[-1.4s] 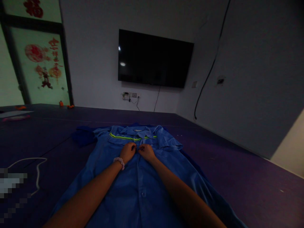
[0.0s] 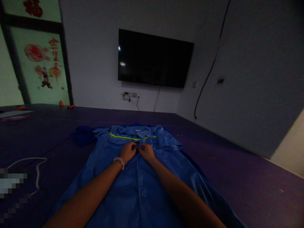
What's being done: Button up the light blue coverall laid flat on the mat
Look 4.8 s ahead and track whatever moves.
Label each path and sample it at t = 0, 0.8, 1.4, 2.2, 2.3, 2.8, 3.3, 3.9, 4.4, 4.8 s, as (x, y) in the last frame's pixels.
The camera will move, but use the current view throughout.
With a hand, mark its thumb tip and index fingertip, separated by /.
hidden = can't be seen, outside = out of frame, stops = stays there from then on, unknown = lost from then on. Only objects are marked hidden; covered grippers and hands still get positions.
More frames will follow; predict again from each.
left hand: (135, 148)/(137, 149) (135, 150)/(137, 149) (135, 150)/(137, 150) (137, 146)/(137, 149) (138, 146)/(135, 153) (139, 163)/(138, 168) (138, 160)/(137, 167) (137, 164)/(137, 167) (136, 164)/(137, 167) (139, 162)/(135, 167)
right hand: (139, 149)/(140, 151) (140, 147)/(141, 151) (140, 148)/(141, 151) (140, 148)/(142, 151) (140, 148)/(142, 151) (140, 148)/(140, 148) (139, 167)/(138, 166) (140, 166)/(140, 168) stops

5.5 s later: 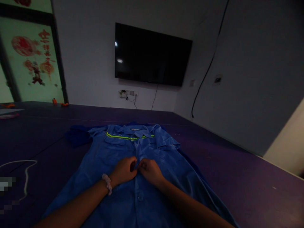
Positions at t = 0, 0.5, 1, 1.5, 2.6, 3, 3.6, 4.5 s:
right hand: (140, 168)/(138, 169) (141, 168)/(138, 168) (141, 164)/(139, 169) (141, 164)/(139, 168) (140, 165)/(137, 166) (141, 167)/(133, 162) (142, 166)/(138, 166) (143, 168)/(140, 168)

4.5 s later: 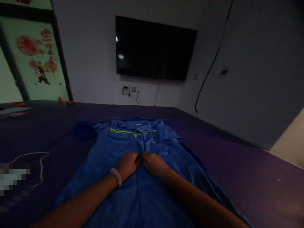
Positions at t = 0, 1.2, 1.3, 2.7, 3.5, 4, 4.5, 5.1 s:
left hand: (140, 160)/(138, 164) (150, 186)/(140, 184) (149, 186)/(139, 184) (148, 182)/(141, 185) (146, 192)/(137, 188) (143, 190)/(137, 185) (146, 189)/(140, 186) (148, 185)/(140, 192)
right hand: (146, 160)/(143, 160) (148, 155)/(144, 154) (148, 156)/(144, 152) (144, 195)/(146, 188) (144, 193)/(146, 188) (144, 192)/(147, 188) (146, 185)/(149, 184) (148, 184)/(149, 186)

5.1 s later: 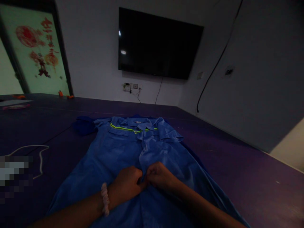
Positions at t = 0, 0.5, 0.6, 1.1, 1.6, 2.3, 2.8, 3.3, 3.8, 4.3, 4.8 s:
left hand: (148, 182)/(139, 188) (148, 184)/(139, 187) (148, 184)/(139, 188) (147, 185)/(139, 189) (145, 185)/(140, 186) (145, 187)/(139, 188) (143, 188)/(139, 189) (141, 187)/(138, 187) (140, 186)/(139, 185) (144, 191)/(139, 190) (145, 188)/(139, 190)
right hand: (147, 181)/(148, 183) (147, 180)/(148, 183) (146, 180)/(148, 183) (147, 180)/(147, 183) (147, 180)/(147, 183) (151, 183)/(141, 181) (148, 193)/(142, 183) (146, 194)/(142, 182) (145, 190)/(142, 181) (145, 187)/(143, 181) (146, 185)/(144, 182)

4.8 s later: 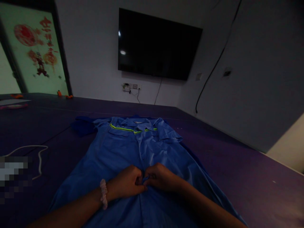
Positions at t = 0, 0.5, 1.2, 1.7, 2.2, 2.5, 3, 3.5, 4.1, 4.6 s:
left hand: (145, 188)/(138, 190) (145, 187)/(140, 191) (146, 187)/(138, 188) (144, 187)/(138, 187) (144, 185)/(138, 189) (143, 184)/(138, 189) (143, 185)/(137, 188) (144, 184)/(137, 188) (143, 185)/(138, 188) (142, 182)/(139, 183)
right hand: (145, 185)/(144, 182) (146, 183)/(144, 182) (145, 184)/(141, 182) (146, 183)/(143, 182) (146, 182)/(143, 181) (144, 181)/(142, 182) (145, 181)/(142, 182) stops

